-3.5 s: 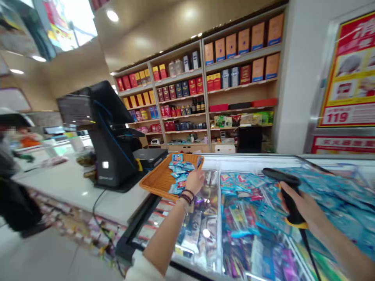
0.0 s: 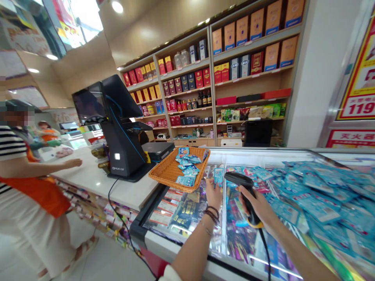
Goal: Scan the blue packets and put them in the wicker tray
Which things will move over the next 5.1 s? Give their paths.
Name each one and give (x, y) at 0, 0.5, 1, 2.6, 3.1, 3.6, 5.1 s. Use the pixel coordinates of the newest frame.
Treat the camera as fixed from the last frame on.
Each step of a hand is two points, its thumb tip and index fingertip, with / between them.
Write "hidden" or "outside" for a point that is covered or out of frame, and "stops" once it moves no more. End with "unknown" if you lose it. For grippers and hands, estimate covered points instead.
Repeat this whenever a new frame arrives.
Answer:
black and yellow barcode scanner: (247, 197) (368, 215) outside (248, 192) (244, 197) (242, 198) outside
blue packet: (237, 176) (251, 176) (313, 186) hidden hidden hidden hidden
blue packet: (186, 180) (186, 180) (186, 180) hidden hidden (212, 172) hidden
right hand: (238, 186)/(240, 197) (350, 192)/(349, 204) outside (241, 180)/(242, 188) (236, 184)/(239, 196) (234, 188)/(238, 201) outside

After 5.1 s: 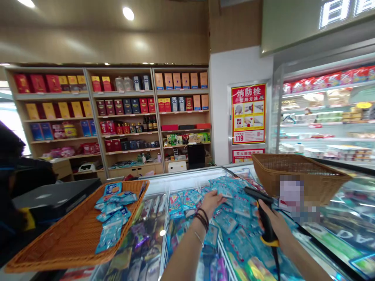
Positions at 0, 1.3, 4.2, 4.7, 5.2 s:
black and yellow barcode scanner: (265, 214) (170, 240) (195, 229) (256, 205) (252, 211)
blue packet: (110, 237) (115, 222) (157, 217) (185, 203) (212, 191)
right hand: (254, 198)/(258, 207) (160, 227)/(166, 238) (186, 215)/(191, 224) (247, 191)/(252, 199) (241, 198)/(244, 204)

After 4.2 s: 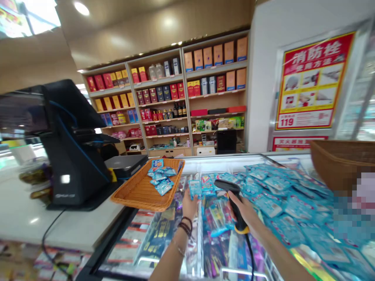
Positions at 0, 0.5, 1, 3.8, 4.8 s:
black and yellow barcode scanner: (234, 204) (314, 196) (307, 201) (221, 206) (219, 208)
blue packet: (195, 188) (221, 182) (251, 174) hidden hidden
blue packet: (165, 187) (165, 187) (165, 187) (192, 184) (192, 184)
right hand: (226, 191)/(229, 200) (302, 180)/(308, 190) (292, 185)/(295, 193) (213, 196)/(215, 205) (209, 199)/(215, 213)

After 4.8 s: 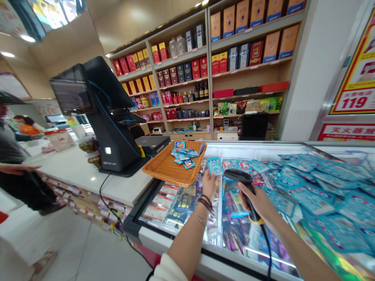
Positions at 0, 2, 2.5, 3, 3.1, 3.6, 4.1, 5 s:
black and yellow barcode scanner: (246, 193) (239, 182) (242, 187) (246, 188) (246, 188) (249, 186) (242, 190) (235, 187)
blue packet: (189, 164) (189, 164) (184, 160) (180, 156) (179, 155) (214, 162) (215, 168) (216, 170)
left hand: (216, 168)/(215, 168) (188, 167)/(190, 163) unknown
right hand: (236, 183)/(240, 197) (230, 172)/(234, 180) (235, 176)/(235, 182) (238, 176)/(238, 183) (238, 176)/(239, 184) (242, 174)/(243, 183) (233, 180)/(238, 194) (228, 190)/(234, 196)

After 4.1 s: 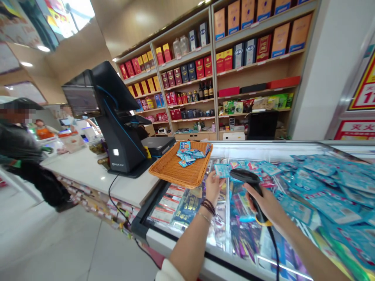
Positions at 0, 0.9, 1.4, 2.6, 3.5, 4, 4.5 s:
black and yellow barcode scanner: (253, 194) (244, 191) (289, 193) (268, 182) (250, 186) (256, 187) (258, 187)
blue packet: (223, 170) (224, 172) (229, 175) hidden hidden hidden hidden
left hand: (221, 173)/(220, 172) (219, 171)/(219, 173) (224, 169)/(221, 175) (207, 158)/(209, 153) (199, 165)/(196, 162) (191, 170)/(193, 171) unknown
right hand: (243, 183)/(248, 197) (237, 194)/(244, 200) (276, 183)/(283, 198) (259, 170)/(260, 180) (240, 176)/(243, 185) (247, 177)/(248, 184) (247, 176)/(250, 189)

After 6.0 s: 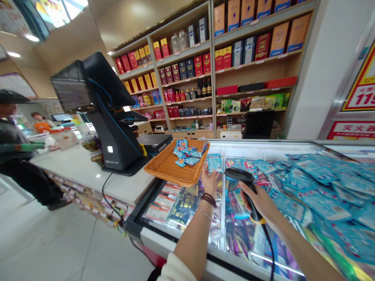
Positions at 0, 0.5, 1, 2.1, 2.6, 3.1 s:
black and yellow barcode scanner: (248, 192) (279, 189) outside (242, 182) (245, 183) (257, 187)
blue packet: (215, 163) (226, 167) hidden hidden hidden hidden
blue packet: (180, 163) (180, 163) (180, 163) hidden hidden (218, 163)
left hand: (215, 169)/(210, 164) (229, 171)/(221, 167) unknown
right hand: (237, 181)/(243, 198) (269, 175)/(271, 188) outside (232, 172)/(235, 180) (235, 172)/(239, 180) (247, 174)/(248, 180)

